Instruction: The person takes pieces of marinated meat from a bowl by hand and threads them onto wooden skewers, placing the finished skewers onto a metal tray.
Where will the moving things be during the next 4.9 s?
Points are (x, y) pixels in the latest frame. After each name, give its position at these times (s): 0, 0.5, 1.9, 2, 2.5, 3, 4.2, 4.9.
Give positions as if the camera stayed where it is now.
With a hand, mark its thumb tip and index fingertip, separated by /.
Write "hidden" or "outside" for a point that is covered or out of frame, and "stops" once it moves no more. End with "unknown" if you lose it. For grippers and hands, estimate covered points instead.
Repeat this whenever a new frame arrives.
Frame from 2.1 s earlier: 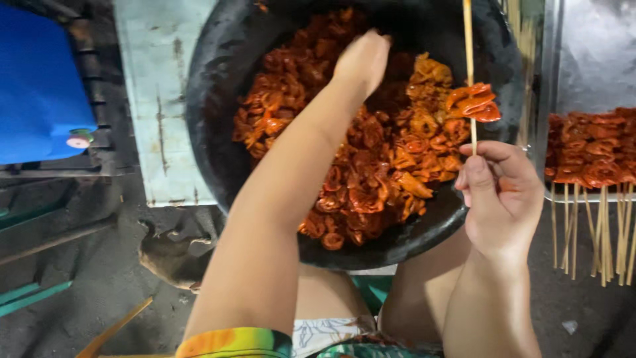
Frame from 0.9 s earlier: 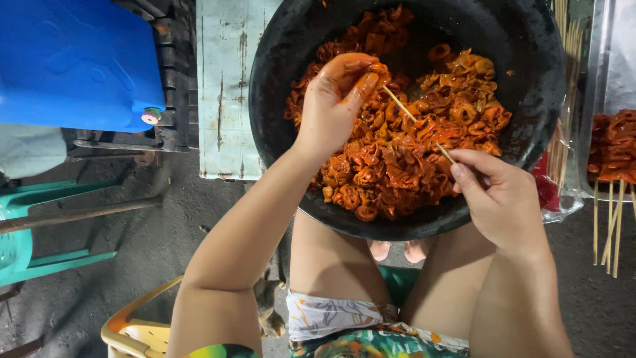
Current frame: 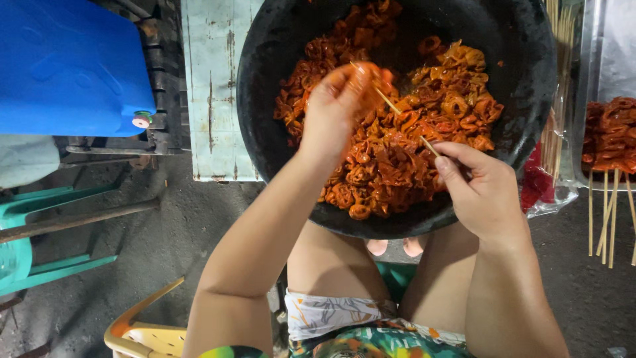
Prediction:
wooden skewer with meat: (407, 121) (404, 118) (469, 96) (457, 104) (423, 118) (416, 122) (476, 80) (483, 82)
orange marinated meat piece: (372, 80) (401, 108) (467, 90) (452, 97) (420, 113) (416, 119) (477, 80) (483, 82)
orange marinated meat piece: hidden hidden (397, 56) (387, 62) (358, 70) (392, 102) (467, 59) (476, 61)
left hand: (361, 72)/(374, 71) (401, 110)/(400, 98) (400, 40)/(401, 41) (382, 52)/(383, 48) (352, 67)/(352, 56) (388, 98)/(392, 90) (393, 60)/(401, 49) (381, 69)/(373, 51)
right hand: (438, 162)/(435, 146) (436, 159)/(431, 145) (502, 143)/(499, 126) (493, 148)/(490, 131) (465, 160)/(461, 143) (454, 160)/(450, 142) (504, 137)/(502, 123) (508, 139)/(507, 125)

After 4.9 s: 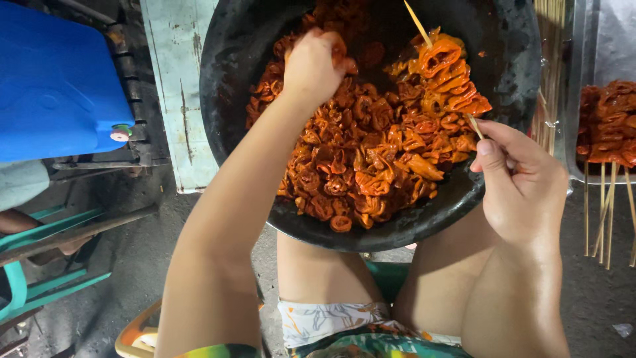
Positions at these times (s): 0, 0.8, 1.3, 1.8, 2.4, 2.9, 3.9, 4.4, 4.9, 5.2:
wooden skewer with meat: (450, 80) (455, 76) (453, 76) (451, 75) (451, 77) (450, 77) (442, 81) (443, 82) (435, 89) (409, 105)
orange marinated meat piece: (440, 57) (441, 51) (442, 53) (440, 50) (438, 53) (439, 53) (429, 59) (430, 59) (417, 67) (393, 89)
orange marinated meat piece: hidden hidden hidden hidden hidden hidden hidden hidden (346, 65) (333, 79)
left hand: (351, 65)/(340, 47) (378, 76)/(391, 56) (368, 47)/(368, 37) (351, 93)/(359, 87) (361, 53)/(359, 30) (358, 104)/(371, 99) (336, 59)/(331, 52) (358, 91)/(360, 76) (345, 56)/(350, 46) (322, 65)/(330, 47)
right hand: (482, 141)/(481, 125) (484, 139)/(484, 122) (483, 138)/(483, 122) (483, 139)/(480, 123) (481, 138)/(479, 122) (479, 139)/(479, 120) (473, 138)/(473, 122) (476, 139)/(475, 122) (469, 143)/(464, 125) (454, 152)/(448, 135)

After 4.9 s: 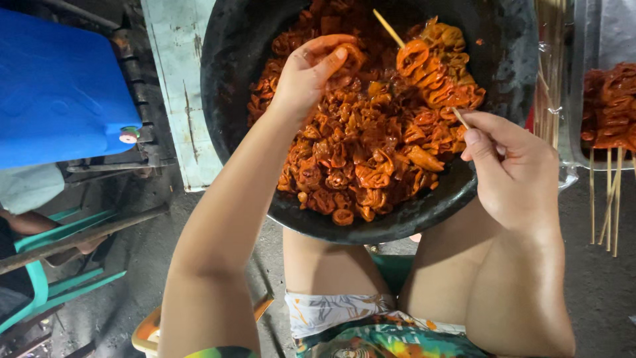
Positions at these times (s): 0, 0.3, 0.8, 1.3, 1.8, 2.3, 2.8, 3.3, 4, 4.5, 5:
wooden skewer with meat: (434, 82) (409, 98) (389, 112) (387, 110) (387, 107) (384, 110) (386, 106) (384, 102) (377, 99) (334, 122) (394, 152)
orange marinated meat piece: (415, 60) (392, 82) (373, 100) (371, 96) (373, 93) (372, 98) (374, 94) (380, 94) (367, 85) (315, 104) hidden
orange marinated meat piece: (347, 60) (333, 74) (317, 72) (332, 74) (340, 70) (332, 69) (346, 73) (348, 69) (344, 64) (289, 88) (359, 113)
left hand: (345, 51)/(350, 41) (322, 59)/(329, 42) (311, 66)/(310, 54) (330, 73)/(329, 61) (316, 73)/(318, 57) (314, 68)/(309, 59) (338, 72)/(335, 54) (370, 91)/(367, 73) (389, 108)/(385, 89) (340, 123)/(334, 103) (329, 179)/(321, 155)
right hand: (469, 134)/(464, 117) (453, 144)/(447, 128) (441, 154)/(436, 136) (436, 153)/(431, 137) (434, 151)/(429, 133) (434, 154)/(429, 136) (433, 151)/(429, 135) (433, 151)/(430, 135) (428, 151)/(425, 139) (403, 178)/(401, 170) (448, 223)/(442, 217)

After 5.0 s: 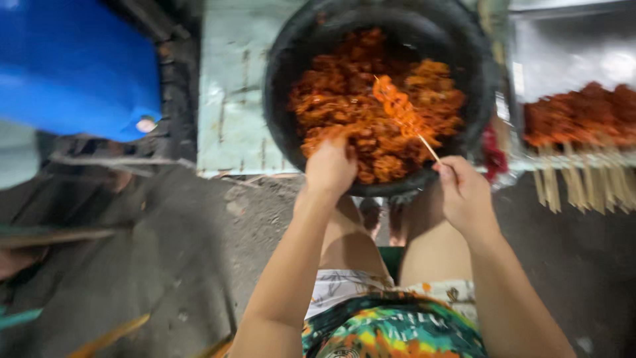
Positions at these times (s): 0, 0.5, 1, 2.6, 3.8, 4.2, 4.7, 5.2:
wooden skewer with meat: (405, 117) (588, 124) (604, 142) hidden hidden hidden hidden hidden
wooden skewer with meat: hidden hidden hidden (556, 110) (387, 97) (384, 108) (367, 94) (409, 74)
orange marinated meat piece: (385, 88) (578, 73) hidden hidden hidden hidden hidden hidden
orange marinated meat piece: hidden hidden hidden hidden (336, 75) (341, 81) (372, 92) (412, 78)
left hand: (351, 146)/(346, 128) (346, 142)/(338, 131) (345, 143)/(338, 133) (368, 98)/(373, 93) (327, 74)/(331, 68) (333, 77)/(339, 70) (369, 101)/(380, 81) (331, 128)/(350, 106)
right hand: (443, 166)/(438, 166) (604, 182)/(598, 180) (631, 176)/(632, 173) (606, 39)/(605, 33) (421, 120)/(414, 109) (418, 129)/(411, 117) (399, 118)/(395, 106) (430, 105)/(430, 96)

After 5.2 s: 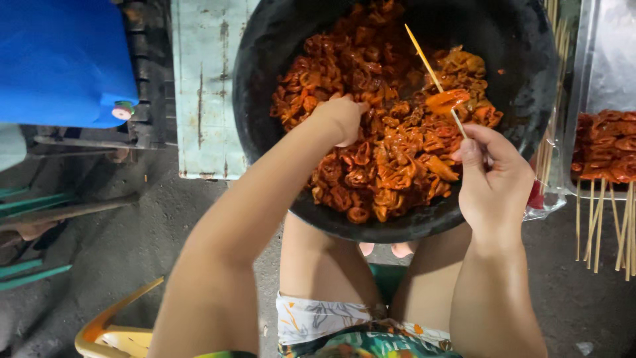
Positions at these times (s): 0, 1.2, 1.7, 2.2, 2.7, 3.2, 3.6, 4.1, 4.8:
wooden skewer with meat: (443, 94) (476, 89) (469, 89) (459, 104) (433, 122) (430, 124) (428, 124) (425, 122) (424, 121)
orange marinated meat piece: (447, 100) (481, 100) (474, 101) (467, 111) (439, 127) (436, 129) (433, 127) (429, 124) (426, 124)
left hand: (341, 132)/(367, 105) (376, 58)/(382, 29) (409, 95)/(406, 79) (384, 68)/(393, 61) (374, 70)/(385, 62) (370, 65)/(378, 56) (380, 75)/(385, 64) (386, 86)/(386, 68) (371, 71)/(373, 67)
right hand: (465, 142)/(467, 129) (493, 141)/(497, 129) (488, 141)/(490, 129) (488, 146)/(486, 136) (471, 156)/(471, 143) (468, 156)/(466, 143) (462, 154)/(462, 143) (457, 152)/(456, 141) (454, 152)/(455, 140)

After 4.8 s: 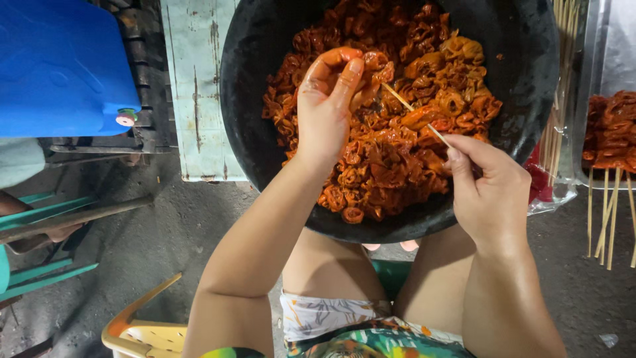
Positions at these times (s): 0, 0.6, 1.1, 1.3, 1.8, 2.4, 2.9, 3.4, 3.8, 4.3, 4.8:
wooden skewer with meat: (417, 113) (415, 107) (396, 90) (435, 85) (447, 94) (415, 116) (412, 119) (419, 111) (411, 122) (417, 120) (457, 100)
orange marinated meat piece: (420, 116) (425, 115) (408, 105) (443, 99) (454, 104) (429, 129) (423, 129) (431, 123) (423, 133) (429, 131) (465, 110)
orange marinated meat piece: (376, 70) (413, 104) (397, 88) (433, 79) (443, 86) (415, 114) (409, 116) (416, 107) (408, 119) (414, 116) (452, 96)
orange marinated meat piece: hidden hidden hidden hidden hidden (352, 72) (376, 76) (379, 66) (370, 78) (382, 78) (439, 79)
left hand: (356, 63)/(358, 57) (405, 108)/(404, 83) (395, 95)/(396, 65) (371, 87)/(381, 74) (370, 83)/(373, 66) (340, 67)/(344, 50) (365, 81)/(365, 65) (352, 83)/(355, 74) (342, 67)/(344, 59) (365, 69)/(371, 62) (380, 87)/(392, 63)
right hand: (452, 146)/(453, 133) (452, 146)/(452, 132) (435, 133)/(435, 125) (460, 132)/(459, 124) (473, 137)/(472, 129) (458, 152)/(454, 139) (448, 153)/(447, 138) (453, 150)/(451, 137) (450, 157)/(446, 143) (453, 154)/(450, 140) (486, 141)/(483, 131)

